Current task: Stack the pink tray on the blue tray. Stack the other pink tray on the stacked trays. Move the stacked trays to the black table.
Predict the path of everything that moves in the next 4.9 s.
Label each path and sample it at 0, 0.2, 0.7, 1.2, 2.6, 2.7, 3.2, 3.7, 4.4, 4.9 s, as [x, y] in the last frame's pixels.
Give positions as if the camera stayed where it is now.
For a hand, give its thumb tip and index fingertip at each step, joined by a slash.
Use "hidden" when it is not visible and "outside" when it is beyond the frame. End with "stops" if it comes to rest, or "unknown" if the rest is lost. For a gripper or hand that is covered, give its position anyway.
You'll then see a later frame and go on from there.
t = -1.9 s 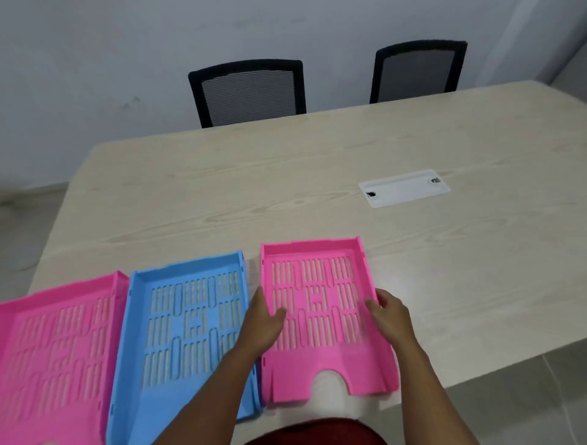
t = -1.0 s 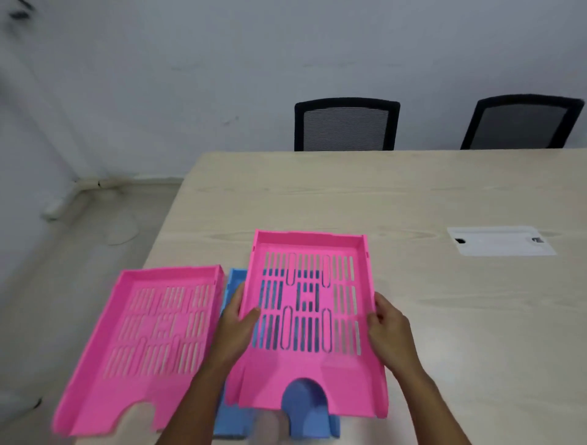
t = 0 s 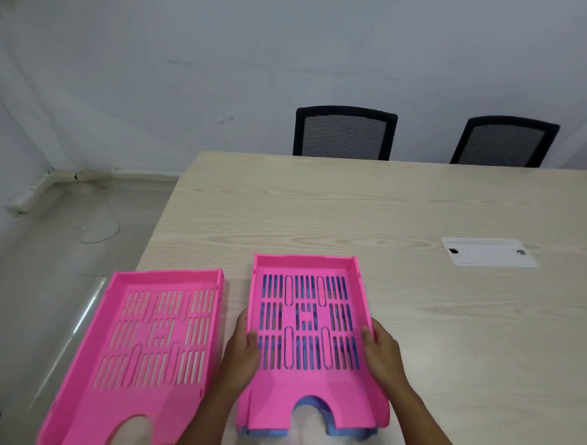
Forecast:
pink plastic letter tray: [309, 338] [313, 334] [318, 337] [318, 337] [318, 337] [318, 337] [321, 338] [298, 346] outside outside
blue plastic letter tray: [308, 353] [308, 353] [308, 353] [308, 353] [308, 353] [308, 353] [322, 354] [300, 362] outside outside
pink plastic letter tray: [149, 353] [149, 353] [149, 353] [155, 354] [317, 322] [315, 322] [320, 323] [294, 332] outside outside
left hand: [253, 330]/[252, 304] [260, 323]/[258, 302] [154, 343]/[153, 320] [76, 389]/[79, 374] [255, 335]/[258, 311] [255, 333]/[259, 312] [261, 311]/[255, 309] [242, 348]/[249, 341] outside unknown
right hand: [366, 327]/[354, 321] [372, 317]/[376, 303] [251, 310]/[252, 292] [204, 354]/[204, 349] [374, 313]/[364, 297] [374, 316]/[364, 299] [380, 310]/[366, 310] [349, 307]/[331, 313] outside outside

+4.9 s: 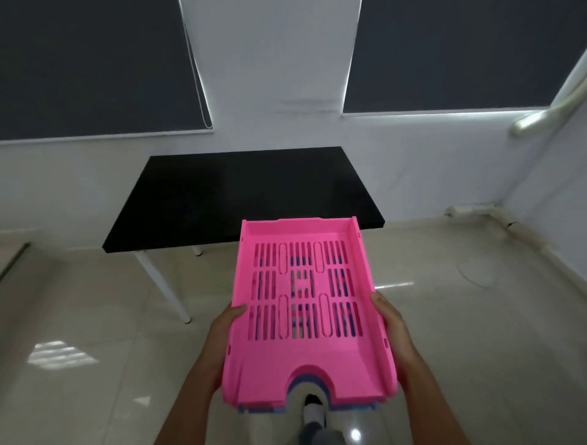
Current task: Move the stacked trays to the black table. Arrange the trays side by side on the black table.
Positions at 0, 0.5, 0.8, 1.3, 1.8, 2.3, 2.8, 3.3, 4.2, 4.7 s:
pink plastic letter tray: [305, 317] [271, 221] [256, 194] [254, 177] [252, 174] [252, 174] [252, 174] [252, 174] [252, 174] [246, 168]
blue plastic letter tray: [305, 328] [272, 233] [258, 204] [255, 187] stops
pink plastic letter tray: [305, 304] [269, 214] [255, 188] [254, 173] [253, 169] [295, 151] [327, 174] [325, 185] stops
left hand: [251, 311]/[262, 310] [231, 206]/[240, 213] [221, 178]/[229, 183] [224, 158]/[229, 165] [226, 153]/[225, 146] [269, 138]/[265, 133] [308, 158]/[300, 156] [308, 166]/[298, 167] [242, 155]/[240, 147] [219, 161]/[222, 154]
right hand: [366, 294]/[348, 296] [306, 191]/[298, 198] [284, 168]/[280, 173] [278, 152]/[275, 157] [275, 148]/[272, 145] [319, 130]/[314, 123] [352, 151]/[345, 148] [352, 165]/[345, 165] [287, 159]/[288, 157] [275, 157]/[272, 158]

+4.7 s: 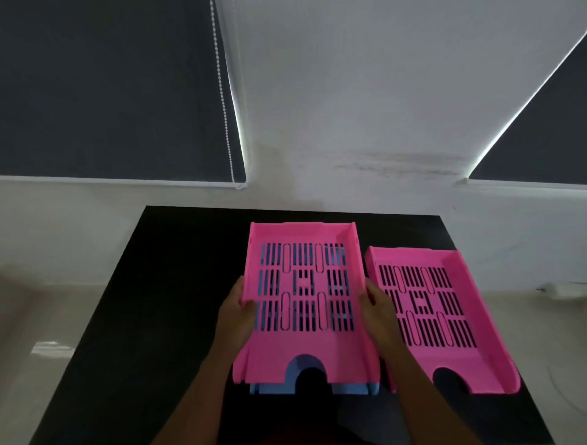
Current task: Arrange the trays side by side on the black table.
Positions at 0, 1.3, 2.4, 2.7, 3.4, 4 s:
pink plastic letter tray: [305, 301] [184, 316] [201, 310] [201, 310] [207, 291] [212, 273]
blue plastic letter tray: [309, 323] [309, 323] [310, 313] [311, 312] [311, 294] [309, 277]
pink plastic letter tray: [429, 317] [429, 317] [429, 317] [415, 312] [411, 297] [407, 282]
left hand: [258, 297]/[264, 279] [126, 314]/[136, 302] [262, 322]/[247, 293] [264, 322]/[248, 294] [265, 302]/[252, 277] [269, 292]/[253, 269]
right hand: [361, 291]/[352, 283] [240, 305]/[228, 300] [364, 321]/[369, 312] [365, 323]/[362, 327] [364, 304]/[360, 313] [360, 286]/[359, 293]

